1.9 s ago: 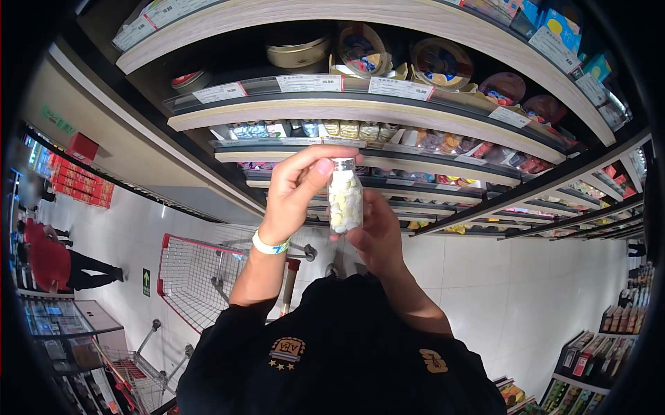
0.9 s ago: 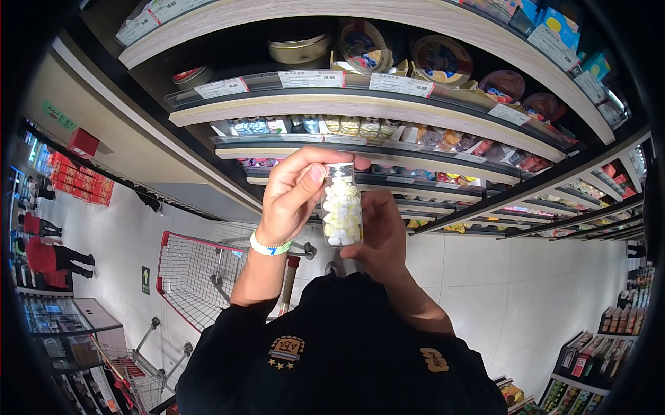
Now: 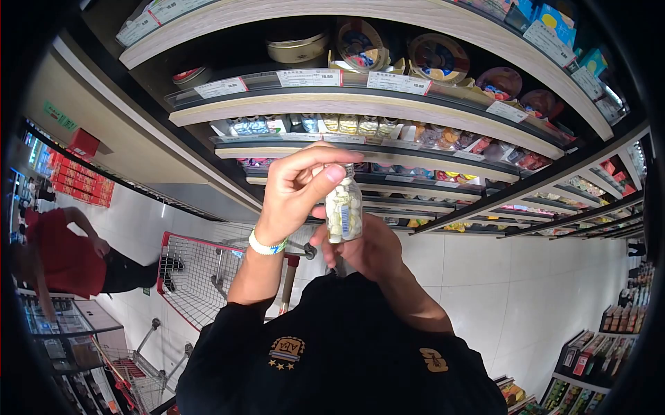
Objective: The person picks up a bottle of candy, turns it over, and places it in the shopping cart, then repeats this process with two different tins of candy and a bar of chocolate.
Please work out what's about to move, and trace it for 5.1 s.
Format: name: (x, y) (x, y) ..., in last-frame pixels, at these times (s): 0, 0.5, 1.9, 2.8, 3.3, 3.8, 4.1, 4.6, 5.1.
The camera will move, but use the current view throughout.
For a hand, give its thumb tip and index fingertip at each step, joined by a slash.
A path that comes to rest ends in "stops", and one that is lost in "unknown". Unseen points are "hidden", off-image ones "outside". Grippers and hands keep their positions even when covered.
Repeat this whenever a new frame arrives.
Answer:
small clear candy bottle with silver cap: (343, 204) (339, 199) (251, 279) hidden hidden hidden (386, 254) stops
wire shopping cart with red trim: (219, 280) (219, 280) (219, 280) (240, 284) (272, 280) (295, 284) (314, 281) stops
round blue candy tin with gold fruit-print lid: (437, 58) (437, 58) (437, 58) (437, 58) (437, 58) (437, 58) (437, 58) (437, 58) (451, 70)
left hand: (342, 172)/(357, 157) (330, 169)/(349, 154) (247, 267)/(247, 268) (269, 249)/(270, 256) (299, 250)/(295, 256) (332, 240)/(315, 234) (352, 184)/(353, 171) (442, 58)/(429, 58) (447, 70)/(434, 63)
right hand: (374, 212)/(317, 210) (370, 214)/(336, 197) (326, 224)/(323, 216) (397, 236)/(392, 229) (453, 239)/(448, 232) (438, 257)/(432, 248) stops

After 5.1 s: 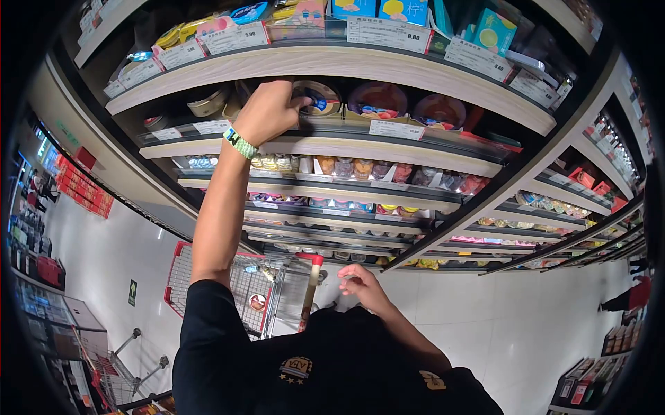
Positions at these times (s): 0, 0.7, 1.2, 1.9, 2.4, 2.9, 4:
round blue candy tin with gold fruit-print lid: (315, 102) (326, 164) (365, 211) (379, 197) (394, 202) (388, 213) (367, 200)
left hand: (303, 103)/(293, 100) (311, 164)/(304, 124) (355, 222)/(340, 178) (389, 247)/(356, 163) (398, 244)/(379, 167) (392, 258)/(373, 180) (384, 253)/(336, 164)
right hand: (346, 284)/(342, 274) (364, 265)/(360, 249) (388, 245)/(387, 204) (411, 227)/(409, 179) (397, 242)/(418, 181) (390, 256)/(416, 190) (405, 245)/(419, 199)

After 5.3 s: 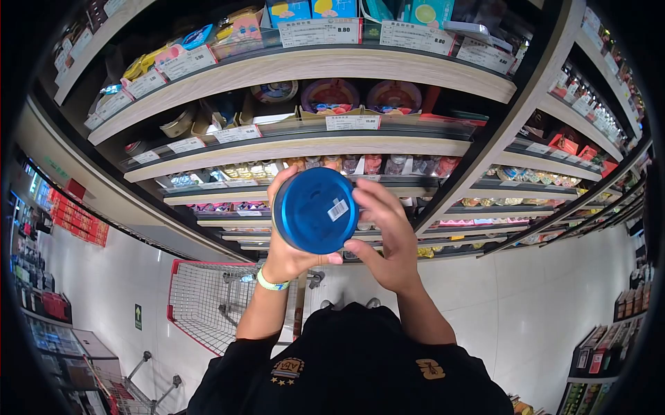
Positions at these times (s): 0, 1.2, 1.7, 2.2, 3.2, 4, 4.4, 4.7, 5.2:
round blue candy tin with gold fruit-print lid: (316, 211) (339, 211) (342, 209) (343, 208) (342, 209) (324, 201) (340, 225) (345, 232) (347, 225)
left hand: (350, 268)/(297, 165) (344, 270)/(301, 177) (346, 269)/(302, 174) (349, 270)/(302, 171) (349, 265)/(303, 174) (324, 232)/(305, 167) (305, 213)/(317, 181) (311, 220)/(327, 186) (329, 240)/(327, 181)
right hand: (345, 248)/(353, 199) (348, 262)/(381, 183) (352, 257)/(385, 180) (353, 257)/(386, 179) (353, 255)/(386, 180) (350, 244)/(350, 216) (333, 276)/(369, 190) (330, 271)/(377, 189) (334, 273)/(375, 188)

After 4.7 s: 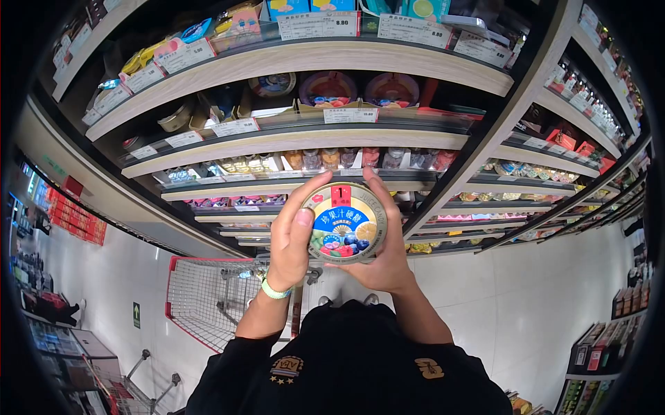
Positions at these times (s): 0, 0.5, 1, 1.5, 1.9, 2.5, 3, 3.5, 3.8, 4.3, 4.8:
round blue candy tin with gold fruit-print lid: (343, 222) (345, 216) (344, 214) (350, 222) (346, 217) (327, 202) (336, 193) (353, 205) (352, 213) (345, 211) (350, 213)
left hand: (309, 210)/(326, 177) (327, 230)/(325, 171) (338, 262)/(315, 169) (325, 225)/(334, 181) (330, 209)/(331, 186) (300, 187)/(313, 165) (314, 201)/(299, 174) (369, 254)/(317, 176) (372, 258)/(315, 181) (376, 252)/(341, 226) (376, 250)/(353, 238)
right hand: (329, 262)/(375, 179) (333, 265)/(373, 179) (342, 265)/(377, 178) (352, 238)/(369, 191) (361, 220)/(362, 213) (345, 242)/(367, 173) (352, 234)/(373, 169) (400, 203)/(385, 167) (396, 193)/(380, 170) (379, 223)/(375, 174) (399, 212)/(375, 165)

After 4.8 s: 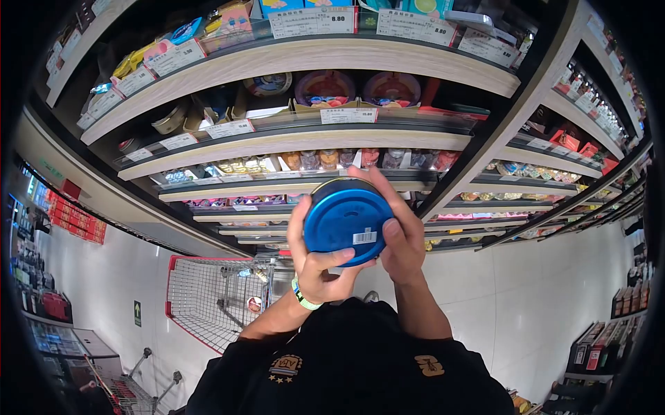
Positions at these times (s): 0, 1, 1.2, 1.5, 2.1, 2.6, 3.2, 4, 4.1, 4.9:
round blue candy tin with gold fruit-print lid: (347, 222) (347, 224) (348, 227) (350, 229) (341, 211) (343, 225) (322, 229) (253, 316) (253, 315) (233, 291)
left hand: (374, 258)/(350, 249) (366, 254)/(353, 253) (365, 255)/(354, 254) (366, 256)/(355, 256) (371, 260)/(322, 201) (301, 222)/(337, 243) (317, 228)/(318, 207) (251, 313)/(256, 311) (249, 311)/(255, 311) (328, 240)/(316, 223)
right hand: (397, 224)/(373, 171) (399, 227)/(371, 170) (399, 229)/(373, 172) (397, 231)/(374, 174) (386, 223)/(373, 175) (366, 213)/(364, 182) (344, 218)/(337, 195) (316, 248)/(305, 232) (315, 247)/(305, 229) (340, 238)/(341, 218)

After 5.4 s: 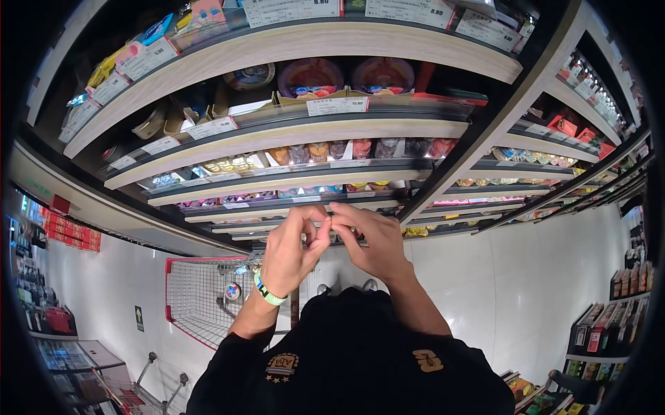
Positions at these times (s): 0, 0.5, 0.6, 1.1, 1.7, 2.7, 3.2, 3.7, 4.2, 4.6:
round gold candy tin with purple and red lid: (311, 79) (311, 79) (311, 79) (317, 78) (315, 88) (322, 204) (320, 198) (306, 204) (313, 197) (321, 199)
left hand: (329, 228)/(321, 214) (277, 157)/(279, 150) (274, 135)/(280, 122) (323, 85)/(292, 96) (310, 90)/(294, 69) (309, 188)/(309, 170) (297, 193)/(300, 161) (270, 185)/(310, 156) (265, 203)/(285, 160) (308, 242)/(292, 164)
right hand: (342, 226)/(339, 206) (346, 221)/(356, 202) (350, 222)/(361, 202) (377, 221)/(375, 201) (366, 223)/(365, 203) (334, 225)/(352, 178) (328, 234)/(342, 195) (321, 244)/(312, 232) (323, 235)/(342, 192) (347, 234)/(366, 175)

